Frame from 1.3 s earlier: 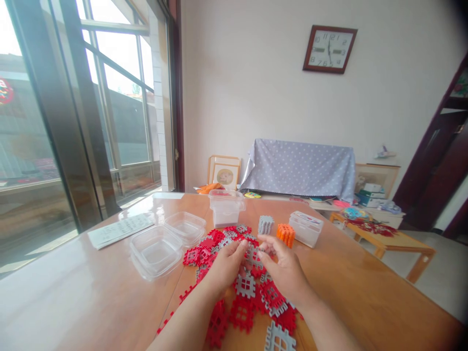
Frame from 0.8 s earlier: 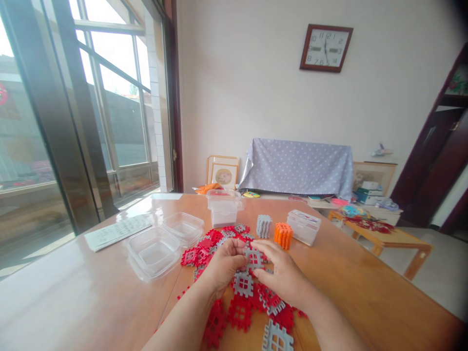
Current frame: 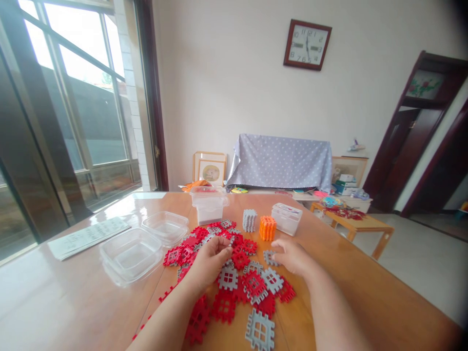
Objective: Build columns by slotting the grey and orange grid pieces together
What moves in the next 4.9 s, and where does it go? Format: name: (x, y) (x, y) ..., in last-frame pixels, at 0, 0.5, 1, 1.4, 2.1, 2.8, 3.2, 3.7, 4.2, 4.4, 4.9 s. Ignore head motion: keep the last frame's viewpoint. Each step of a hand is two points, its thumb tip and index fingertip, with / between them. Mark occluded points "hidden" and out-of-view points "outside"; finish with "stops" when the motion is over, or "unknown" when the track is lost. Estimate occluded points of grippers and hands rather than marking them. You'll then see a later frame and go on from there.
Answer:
grey grid piece: (273, 280) (273, 280) (263, 276) (259, 272) (245, 260) (242, 255) (241, 253) (239, 251) (236, 248) (236, 248) (241, 245)
left hand: (234, 249)/(231, 249) (258, 298)/(260, 275) (242, 285)/(247, 276) (236, 278)/(241, 274) (249, 268)/(249, 264) (239, 257)/(239, 253) (238, 256)/(238, 253) (238, 254)/(234, 253) (239, 253)/(230, 253) (241, 253)/(232, 253) (238, 251)/(233, 253)
right hand: (275, 255)/(271, 248) (268, 262)/(272, 263) (266, 284)/(264, 270) (261, 286)/(268, 272) (246, 261)/(245, 255) (270, 238)/(267, 233) (267, 237)/(265, 230) (271, 233)/(269, 228) (265, 232)/(264, 236) (246, 246)/(245, 246) (249, 245)/(247, 237)

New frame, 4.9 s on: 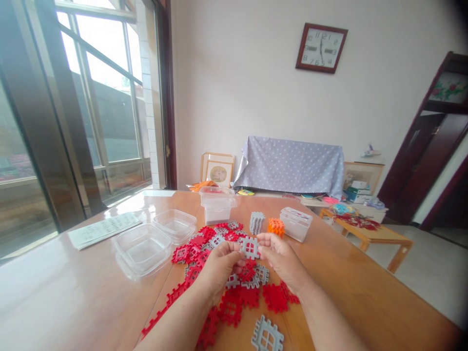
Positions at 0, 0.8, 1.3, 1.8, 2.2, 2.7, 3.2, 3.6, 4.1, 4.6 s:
grey grid piece: (250, 248) (280, 245) (278, 262) stops
left hand: (246, 253)/(241, 254) (248, 252)/(242, 250) (245, 252)/(240, 252) (250, 269)/(256, 268) (247, 277)/(256, 277) (236, 274)/(243, 275) (236, 273)/(242, 275) (239, 274)/(246, 274) (247, 284)/(247, 283) (239, 284)/(241, 284)
right hand: (258, 248)/(255, 240) (279, 258)/(274, 239) (283, 273)/(277, 253) unknown

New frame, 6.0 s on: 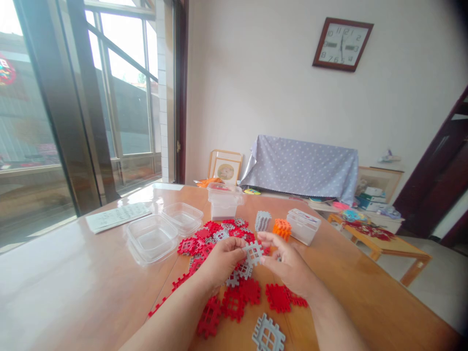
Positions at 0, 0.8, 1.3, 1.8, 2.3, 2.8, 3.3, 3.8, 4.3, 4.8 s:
grey grid piece: (253, 253) (283, 234) (285, 259) stops
grey grid piece: (268, 335) (268, 335) (268, 335) (268, 335) (268, 335) (268, 335) (267, 321) (268, 279) (261, 257) (260, 265)
left hand: (251, 253)/(249, 252) (247, 243)/(244, 242) (248, 244)/(245, 244) (249, 246)/(246, 245) (249, 247)/(247, 246) (251, 250)/(251, 248) (251, 250)/(251, 249) (256, 254)/(256, 255) (259, 253)/(255, 250) (265, 253)/(260, 250)
right hand: (263, 257)/(258, 236) (282, 244)/(282, 228) (291, 263)/(285, 248) (291, 272)/(282, 257) (290, 269)/(283, 252) (286, 341)/(272, 302) (279, 342)/(275, 323) (281, 276)/(269, 267) (275, 268)/(266, 242) (269, 265)/(262, 251)

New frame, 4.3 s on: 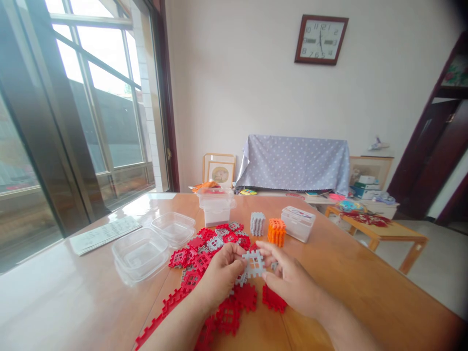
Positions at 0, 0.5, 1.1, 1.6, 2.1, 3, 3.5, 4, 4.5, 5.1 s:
grey grid piece: (253, 263) (252, 272) (255, 267) (251, 271) (282, 232) (281, 256) (280, 260) stops
left hand: (249, 261)/(246, 257) (255, 260)/(251, 257) (248, 271)/(248, 261) (248, 262)/(244, 258) (236, 253)/(235, 254) (236, 255)/(236, 254) (238, 257)/(238, 257) (238, 258)/(238, 258) (237, 254)/(236, 255) (236, 242)/(233, 245)
right hand: (267, 275)/(257, 247) (262, 271)/(254, 257) (264, 272)/(258, 252) (257, 287)/(247, 256) (281, 240)/(279, 225) (286, 266)/(279, 249) (285, 273)/(278, 253) (285, 273)/(277, 256) (287, 275)/(277, 256) (287, 274)/(280, 260)

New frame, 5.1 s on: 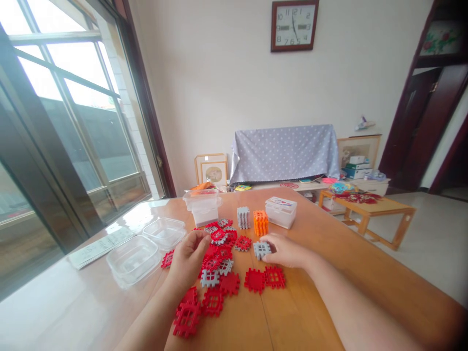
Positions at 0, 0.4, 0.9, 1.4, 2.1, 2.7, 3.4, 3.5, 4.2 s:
grey grid piece: hidden hidden hidden (243, 245) (245, 241) (246, 237) (248, 238) (253, 243) (262, 242)
red grid piece: (244, 244) (244, 244) (244, 242) (230, 236) hidden hidden hidden hidden hidden
left hand: (211, 238)/(210, 241) (224, 237)/(224, 233) (248, 254)/(250, 236) (227, 241)/(232, 229) (247, 233)/(247, 236) (241, 231)/(238, 234) (242, 233)/(243, 231) (244, 235)/(243, 235) (246, 237)/(243, 238)
right hand: (266, 260)/(260, 249) (262, 250)/(260, 235) (262, 236)/(261, 232) (264, 233)/(262, 231) (264, 232)/(262, 230) (257, 239)/(252, 230) (260, 239)/(257, 231) (259, 250)/(253, 228) (267, 250)/(262, 235)

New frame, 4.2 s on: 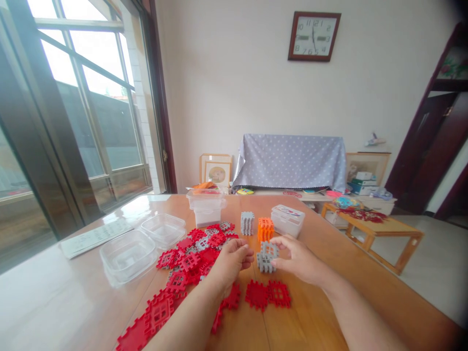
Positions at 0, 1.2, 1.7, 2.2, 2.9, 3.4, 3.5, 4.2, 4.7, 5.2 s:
left hand: (252, 245)/(248, 246) (262, 250)/(260, 255) (261, 247)/(259, 254) (260, 245)/(260, 251) (256, 243)/(258, 249) (253, 244)/(251, 243) (244, 241)/(244, 238) (218, 250)/(220, 245) (221, 244)/(225, 243) (235, 283)/(231, 268)
right hand: (273, 262)/(269, 245) (275, 266)/(269, 254) (281, 258)/(277, 250) (277, 259)/(274, 252) (278, 264)/(278, 268) (276, 258)/(276, 263) (276, 253)/(276, 260) (271, 247)/(269, 254) stops

